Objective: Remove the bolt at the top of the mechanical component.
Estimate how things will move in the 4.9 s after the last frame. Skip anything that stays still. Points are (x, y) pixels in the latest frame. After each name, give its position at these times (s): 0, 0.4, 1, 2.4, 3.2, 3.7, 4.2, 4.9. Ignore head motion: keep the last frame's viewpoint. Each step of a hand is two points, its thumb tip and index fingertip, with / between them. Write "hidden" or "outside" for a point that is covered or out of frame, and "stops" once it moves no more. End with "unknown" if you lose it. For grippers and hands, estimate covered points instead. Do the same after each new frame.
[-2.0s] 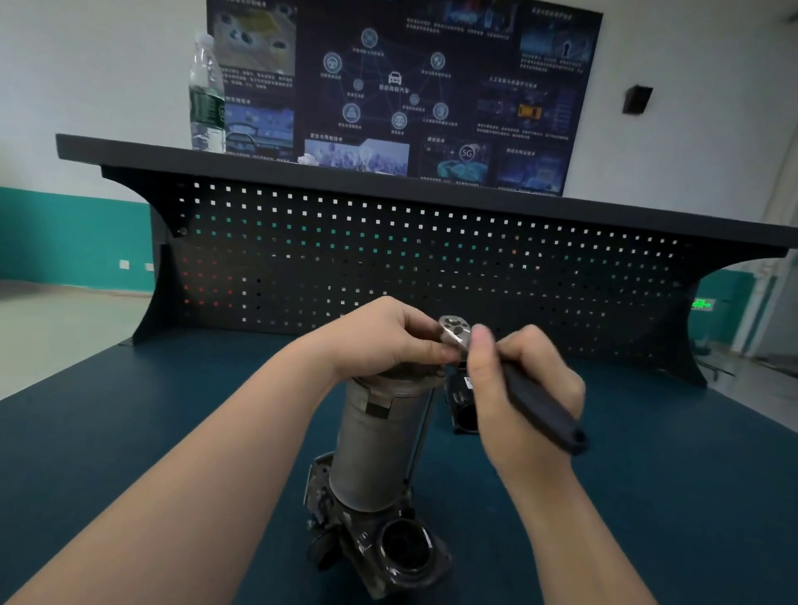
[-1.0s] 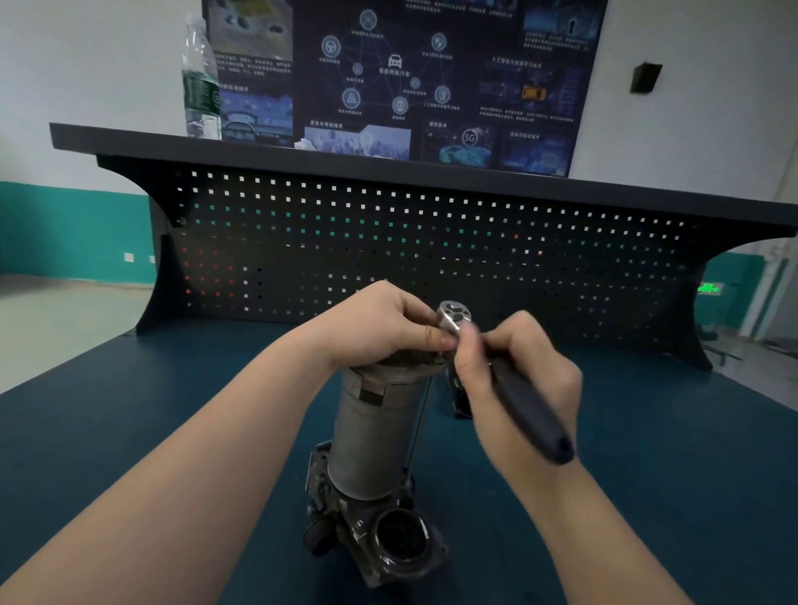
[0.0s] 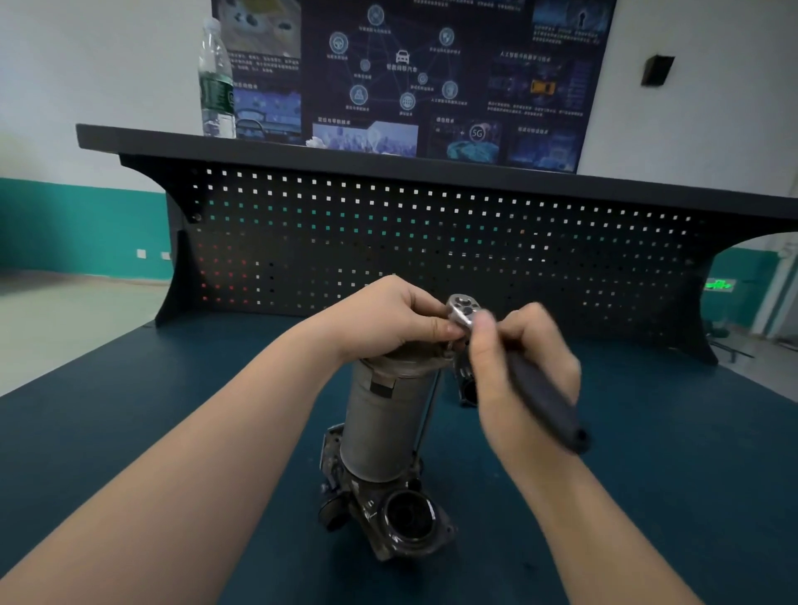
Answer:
ratchet wrench with black handle: (515, 368) (546, 327) (513, 313) (538, 304) (549, 322) (523, 312) (523, 323) (557, 346)
left hand: (461, 333)/(470, 336) (461, 320)/(468, 342) (470, 328)/(473, 341) (461, 326)/(467, 332) (463, 332)/(467, 339) (469, 330)/(473, 337) (478, 339)/(479, 345) (474, 333)/(482, 336)
right hand: (486, 314)/(499, 355) (508, 290)/(524, 328) (500, 289)/(501, 302) (515, 274)/(544, 305) (523, 292)/(542, 327) (509, 296)/(538, 316) (519, 306)/(534, 324) (534, 315)/(547, 350)

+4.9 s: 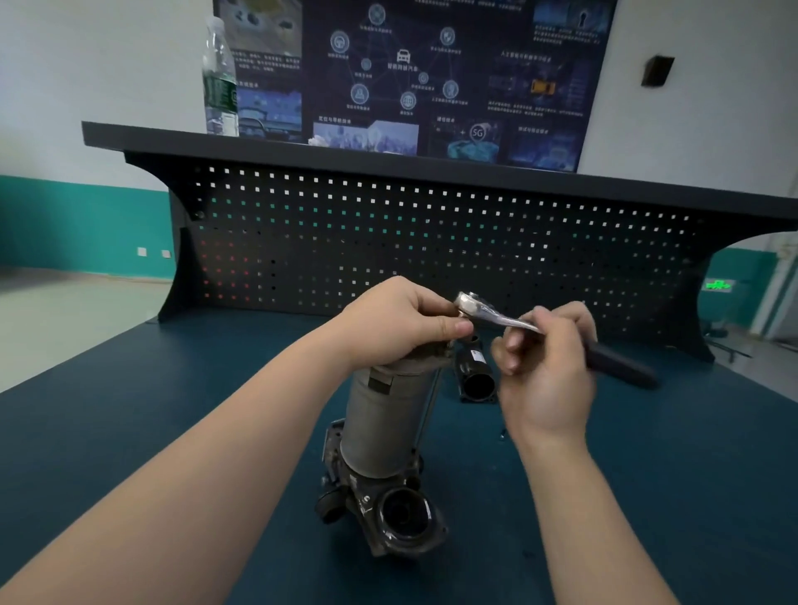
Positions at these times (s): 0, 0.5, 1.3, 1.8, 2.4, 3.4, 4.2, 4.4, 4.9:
ratchet wrench with black handle: (554, 338) (534, 321) (512, 356) (482, 354) (534, 301) (547, 311) (513, 301) (495, 294) (534, 292)
left hand: (474, 326)/(482, 329) (468, 332)/(477, 331) (480, 325)/(476, 333) (467, 324)/(468, 330) (468, 322)/(457, 336) (475, 327)/(474, 332) (463, 323)/(468, 337) (463, 327)/(469, 341) (460, 324)/(471, 330)
right hand: (532, 309)/(545, 342) (511, 299)/(537, 328) (489, 313)/(499, 347) (460, 313)/(471, 347) (493, 278)/(514, 307) (502, 286)/(510, 312) (506, 292)/(514, 294) (495, 264)/(490, 281) (505, 275)/(540, 290)

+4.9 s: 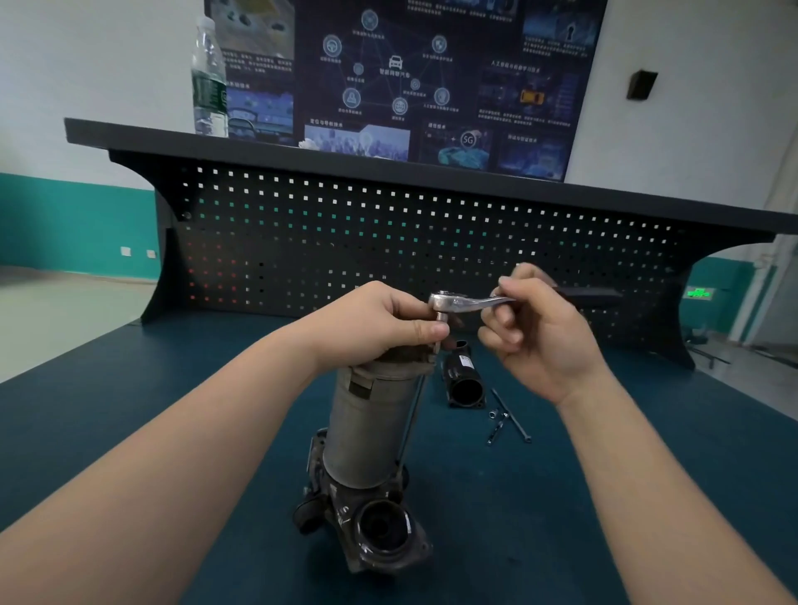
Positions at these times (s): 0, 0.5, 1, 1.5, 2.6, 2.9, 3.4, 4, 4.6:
ratchet wrench with black handle: (521, 299) (488, 304) (478, 305) (494, 312) (515, 348) (528, 319) (519, 315) (532, 343) (497, 320)
left hand: (448, 330)/(459, 336) (448, 343)/(456, 341) (445, 341)/(454, 353) (453, 339)/(462, 354) (453, 336)/(464, 332) (449, 337)/(456, 334) (445, 334)/(451, 338) (448, 383)/(440, 335) (450, 426)/(419, 365)
right hand: (492, 282)/(527, 297) (484, 290)/(480, 299) (476, 290)/(473, 297) (491, 302)/(484, 305) (472, 308)/(484, 343) (485, 300)/(499, 320) (479, 304)/(498, 307) (492, 334)/(511, 345) (495, 309)/(488, 307)

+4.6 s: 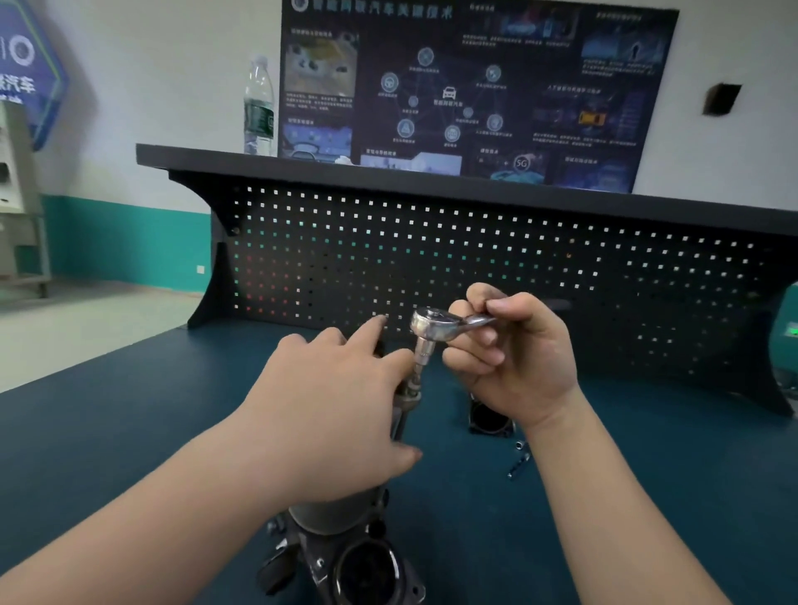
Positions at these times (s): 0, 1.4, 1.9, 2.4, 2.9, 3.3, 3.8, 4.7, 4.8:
ratchet wrench with black handle: (484, 319) (472, 290) (432, 363) (454, 356) (489, 307) (487, 300) (480, 304) (488, 320) (480, 303)
left hand: (432, 443)/(405, 371) (418, 313)/(431, 309) (420, 318)/(432, 316) (428, 324)/(433, 327) (420, 310)/(429, 324) (421, 307)/(431, 318) (417, 318)/(430, 315) stops
right hand: (480, 305)/(476, 305) (477, 266)/(466, 283) (411, 322)/(421, 336) (423, 290)/(419, 327) (466, 296)/(471, 301) (468, 289)/(487, 306) (467, 290)/(471, 304) (452, 290)/(461, 311) (459, 291)/(469, 303)

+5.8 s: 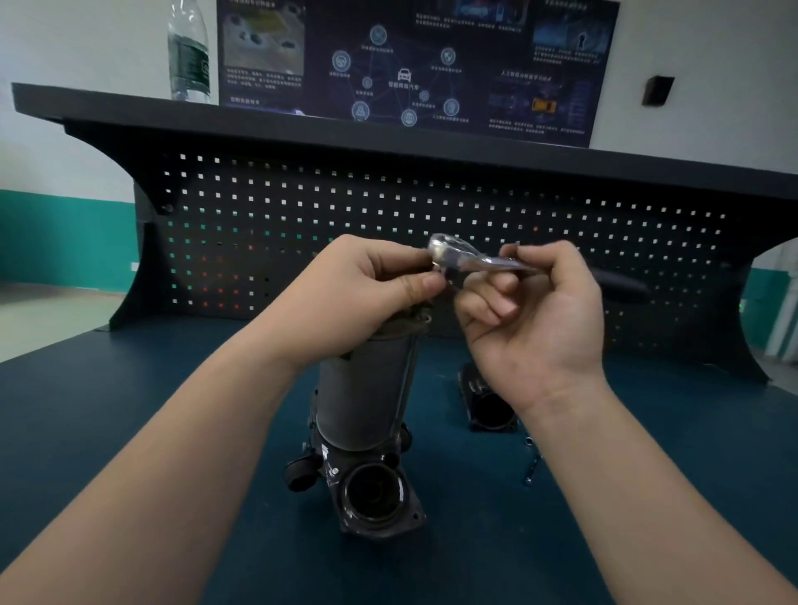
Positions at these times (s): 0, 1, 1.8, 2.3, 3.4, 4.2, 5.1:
ratchet wrench with black handle: (534, 269) (559, 251) (554, 258) (489, 241) (493, 318) (558, 274) (541, 287)
left hand: (440, 278)/(464, 269) (435, 277)/(458, 274) (420, 247)/(451, 283) (431, 264)/(456, 272) (449, 272)/(457, 295) (430, 278)/(451, 279) (439, 277)/(449, 283)
right hand: (506, 249)/(514, 260) (492, 231)/(512, 244) (520, 226)/(564, 263) (484, 219)/(508, 238) (459, 233)/(468, 283) (503, 221)/(499, 265) (470, 231)/(477, 266)

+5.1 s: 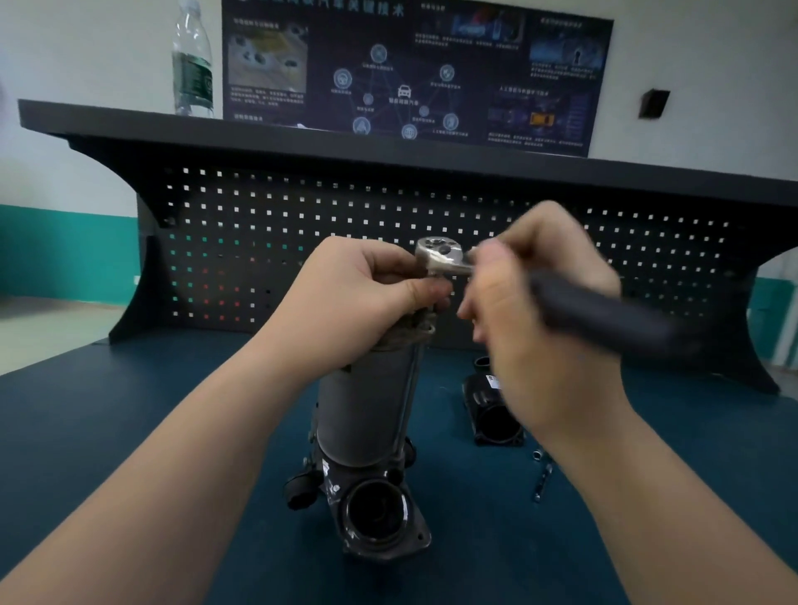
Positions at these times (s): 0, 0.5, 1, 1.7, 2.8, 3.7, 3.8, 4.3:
ratchet wrench with black handle: (549, 294) (514, 249) (559, 280) (531, 292) (457, 344) (512, 275) (531, 263) (560, 245)
left hand: (441, 285)/(452, 292) (446, 286)/(453, 281) (442, 284)/(455, 296) (452, 292)/(461, 304) (453, 314)/(449, 314) (437, 296)/(458, 292) (435, 296)/(456, 283) (442, 285)/(458, 287)
right hand: (474, 236)/(481, 273) (526, 214)/(523, 241) (509, 230)/(522, 263) (458, 262)/(470, 272) (410, 296)/(429, 293) (511, 261)/(505, 268) (513, 250)/(512, 257) (516, 229)/(516, 237)

